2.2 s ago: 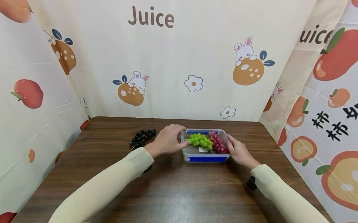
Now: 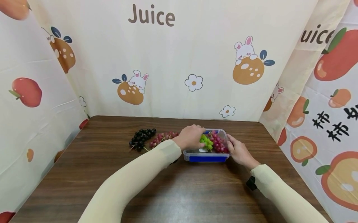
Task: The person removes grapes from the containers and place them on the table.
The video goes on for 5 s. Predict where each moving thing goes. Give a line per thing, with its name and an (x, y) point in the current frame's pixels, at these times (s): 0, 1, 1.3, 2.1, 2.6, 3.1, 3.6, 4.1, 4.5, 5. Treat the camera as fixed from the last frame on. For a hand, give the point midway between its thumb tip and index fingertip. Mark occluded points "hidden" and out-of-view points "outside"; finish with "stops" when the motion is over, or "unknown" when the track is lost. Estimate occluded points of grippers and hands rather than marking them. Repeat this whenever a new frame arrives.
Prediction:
bunch of green grapes: (204, 141) (204, 142) (205, 143) (205, 144) (204, 144) (204, 140) (201, 131) (193, 125) (185, 127) (178, 131)
left hand: (206, 139) (205, 142) (204, 144) (203, 141) (202, 140) (201, 136) (198, 130) (188, 126) (180, 129) (172, 133)

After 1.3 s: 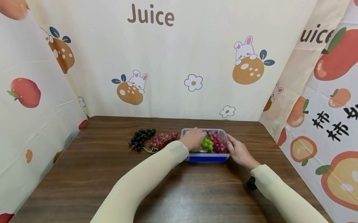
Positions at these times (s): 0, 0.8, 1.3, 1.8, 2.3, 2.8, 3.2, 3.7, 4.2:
bunch of green grapes: (205, 143) (205, 144) (204, 144) (203, 140) (201, 131) (193, 126) (185, 127) (177, 131) (173, 136)
left hand: (204, 144) (203, 141) (202, 140) (201, 136) (198, 131) (188, 127) (180, 129) (172, 133) (168, 137)

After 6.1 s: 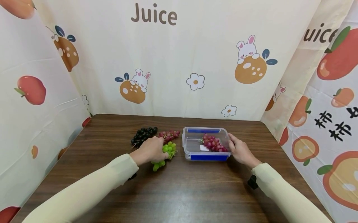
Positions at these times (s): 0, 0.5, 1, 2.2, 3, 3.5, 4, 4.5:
bunch of green grapes: (166, 153) (165, 153) (161, 148) stops
left hand: (164, 154) (164, 149) (167, 144) (179, 142) (193, 138) (202, 139) (211, 140) (214, 142)

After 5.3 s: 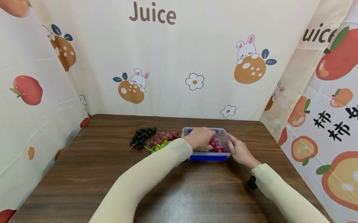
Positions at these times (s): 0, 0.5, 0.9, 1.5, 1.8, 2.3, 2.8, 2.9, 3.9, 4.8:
bunch of red grapes: (215, 144) (215, 144) (216, 146) (216, 147) (215, 147) (214, 145) (210, 143) (209, 142) (205, 131) (192, 129)
left hand: (214, 142) (215, 143) (215, 146) (211, 144) (209, 147) (207, 146) (206, 140) (205, 139) (199, 129) (185, 129)

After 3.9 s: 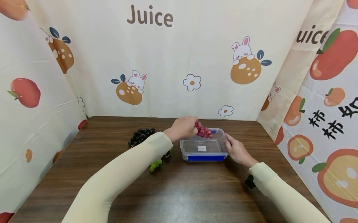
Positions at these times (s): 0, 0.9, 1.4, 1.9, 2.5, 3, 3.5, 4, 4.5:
bunch of red grapes: (202, 131) (189, 129) (182, 127) (174, 127) (165, 128) (155, 131) (148, 134) (139, 141) (137, 145)
left hand: (196, 129) (183, 129) (175, 128) (167, 128) (157, 130) (147, 132) (138, 136) (129, 143) (128, 148)

